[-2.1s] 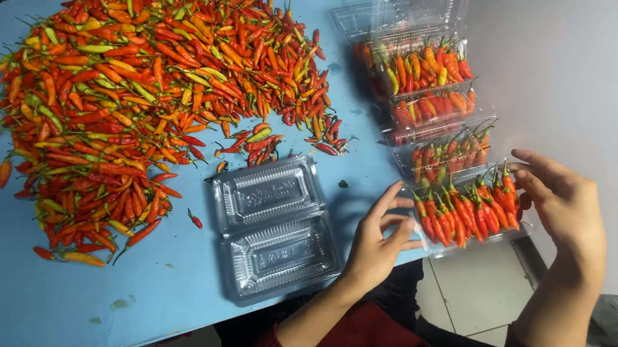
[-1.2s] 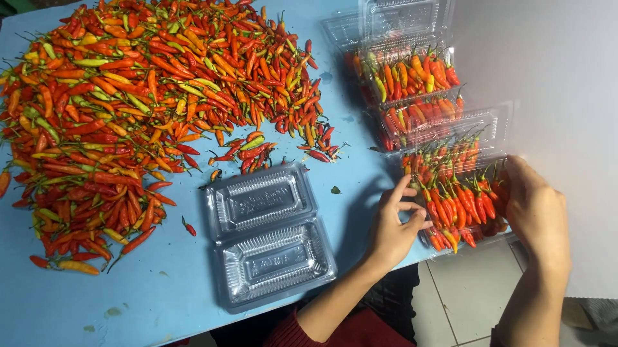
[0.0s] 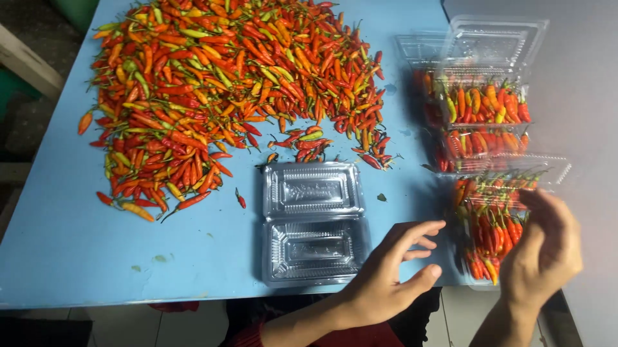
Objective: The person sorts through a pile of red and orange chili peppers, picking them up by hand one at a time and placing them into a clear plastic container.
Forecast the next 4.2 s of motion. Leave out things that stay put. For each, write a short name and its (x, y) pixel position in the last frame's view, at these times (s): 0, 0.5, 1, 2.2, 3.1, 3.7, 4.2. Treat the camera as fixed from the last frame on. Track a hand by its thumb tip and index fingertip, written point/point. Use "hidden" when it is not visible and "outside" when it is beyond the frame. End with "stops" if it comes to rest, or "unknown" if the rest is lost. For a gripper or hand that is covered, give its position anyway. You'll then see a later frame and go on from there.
orange-red chili pepper: hidden hidden hidden hidden (248, 149) (276, 240) (279, 250)
left hand: (436, 268)/(441, 226) (275, 153)/(279, 137) (249, 146)/(256, 135) (247, 145)/(247, 142) (240, 138)/(239, 134) (277, 225)/(281, 226) (275, 235)/(279, 235)
right hand: (540, 216)/(539, 193) (351, 118)/(341, 109) (354, 129)/(348, 121) (322, 133)/(315, 128) (259, 143)/(261, 134) (305, 225)/(290, 223) (289, 231)/(284, 231)

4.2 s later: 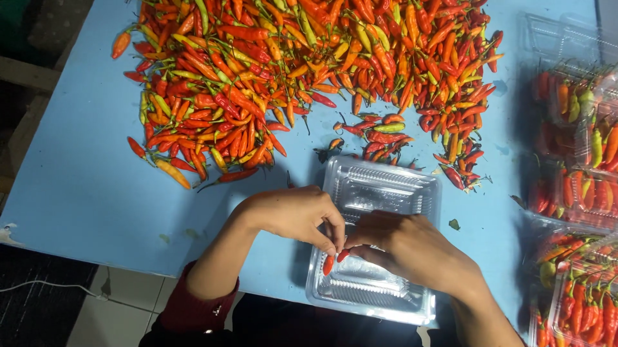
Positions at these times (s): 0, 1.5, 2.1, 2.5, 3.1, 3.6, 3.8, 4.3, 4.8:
small red chili pepper: (343, 255) (332, 260) (331, 250) stops
long orange chili pepper: hidden hidden hidden hidden hidden hidden hidden (407, 170) (400, 182)
left hand: (333, 254)/(337, 255) (329, 237)/(308, 230) (335, 235)/(328, 237) (339, 204)/(334, 206) (342, 133)/(347, 129) (355, 75)/(364, 57) (362, 79)/(370, 63) (374, 99)/(372, 97) (364, 154)/(362, 149)
right hand: (352, 255)/(342, 250) (339, 248)/(339, 244) (339, 245)/(338, 232) (346, 228)/(349, 223) (390, 76)/(393, 67) (385, 70)/(387, 55) (417, 98)/(423, 87) (419, 173)/(422, 163) (410, 180)/(412, 170)

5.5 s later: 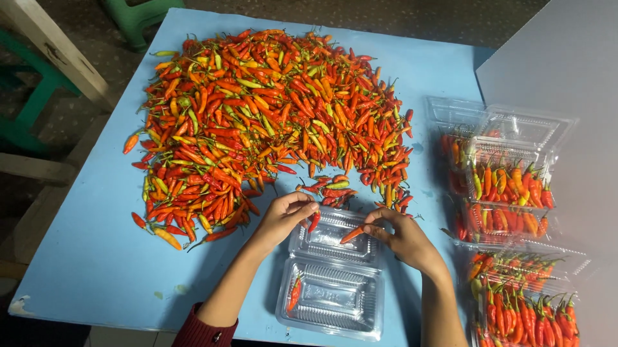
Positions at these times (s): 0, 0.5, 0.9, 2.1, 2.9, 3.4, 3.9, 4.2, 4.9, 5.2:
glossy red chili pepper: (314, 221) (313, 221) (319, 258) (317, 274) stops
long orange chili pepper: (352, 234) (346, 211) (349, 217) (323, 273) (324, 273) (333, 277) stops
left hand: (316, 206)/(316, 207) (317, 207)/(316, 208) (327, 247)/(327, 245) (318, 260)/(323, 252) (323, 225)/(325, 219) (319, 207)/(320, 202) (361, 187)/(365, 184) (375, 166)/(377, 167) (379, 179)/(378, 177) (353, 246)/(353, 242)
right hand: (365, 230)/(362, 224) (361, 213)/(362, 209) (361, 220)/(364, 213) (331, 257)/(333, 254) (330, 256)/(332, 255) (339, 250)/(330, 235) (393, 180)/(399, 173) (387, 180)/(395, 176) (400, 179)/(398, 174) (387, 202)/(382, 199)

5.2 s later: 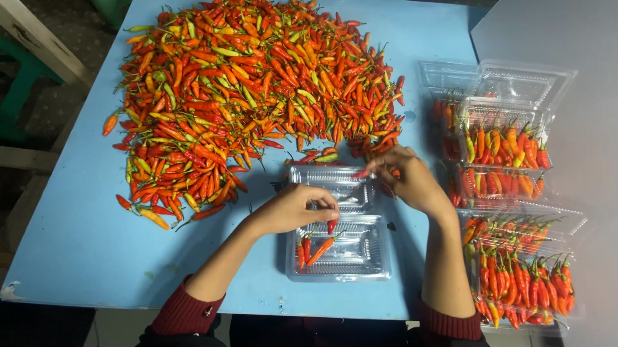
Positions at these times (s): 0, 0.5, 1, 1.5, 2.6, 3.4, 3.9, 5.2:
short red chili pepper: (332, 225) hidden hidden hidden hidden (314, 258) stops
small dark red chili pepper: (360, 174) (342, 234) (318, 226) (325, 244) (319, 249) (323, 244) (325, 252) (331, 250)
left hand: (338, 217)/(339, 213) (310, 232)/(310, 233) (306, 229)/(310, 232) (313, 228)/(316, 230) (311, 219)/(317, 219) (310, 244)/(314, 247) (306, 244)/(314, 242) (326, 158)/(329, 155)
right hand: (374, 171)/(369, 169) (348, 227)/(353, 232) (326, 223)/(325, 225) (326, 235)/(330, 239) (326, 242)/(325, 243) (332, 236)/(326, 237) (326, 240)/(326, 243) (376, 141)/(377, 139)

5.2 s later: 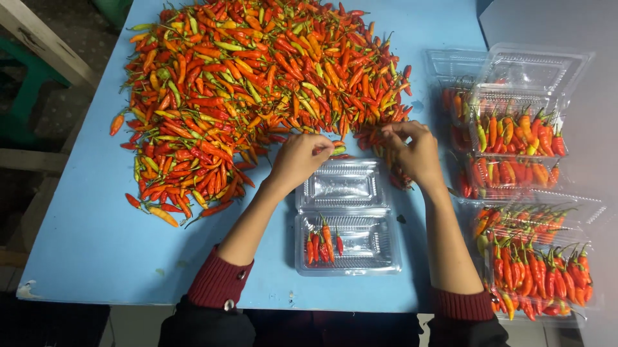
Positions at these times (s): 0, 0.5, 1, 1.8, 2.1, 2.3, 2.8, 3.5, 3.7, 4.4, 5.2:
light green chili pepper: hidden hidden (336, 147) (335, 239) stops
left hand: (332, 152)/(335, 148) (341, 155)/(344, 149) (346, 138)/(347, 128) (335, 241)/(336, 235) (333, 237)/(337, 233) (331, 241)/(332, 235) (333, 243)/(333, 233) (338, 237)/(338, 232) (339, 227)/(340, 224) (373, 139)/(374, 140) (372, 131)/(371, 124)
right hand: (383, 133)/(384, 131) (385, 130)/(379, 123) (387, 131)/(387, 129) (350, 228)/(354, 228) (350, 229)/(353, 227) (347, 232)/(352, 230) (348, 234)/(355, 234) (348, 236)/(359, 233) (374, 189)/(367, 179) (396, 144)/(397, 135) (374, 150)/(378, 142)

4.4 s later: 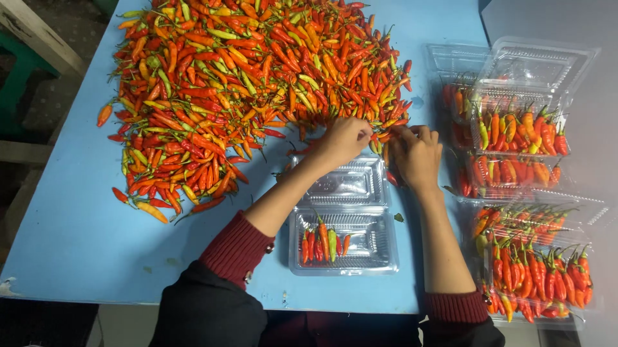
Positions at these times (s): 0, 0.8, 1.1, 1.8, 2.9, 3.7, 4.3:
slim orange chili pepper: hidden (368, 125) (330, 155) (315, 197) (335, 243) (344, 246) (346, 249)
small red-orange chili pepper: hidden hidden hidden (375, 151) (362, 236) (351, 246) (353, 251)
left hand: (370, 137)/(372, 138) (370, 129)/(369, 122) (335, 160)/(336, 151) (325, 204)/(326, 194) (342, 239)/(347, 233) (340, 249)/(337, 240) (333, 240)/(326, 242)
right hand: (394, 143)/(396, 133) (372, 148)/(376, 140) (374, 152)/(377, 142) (377, 157)/(378, 151) (362, 233)/(352, 223) (343, 236)/(363, 242) (342, 243)/(367, 250)

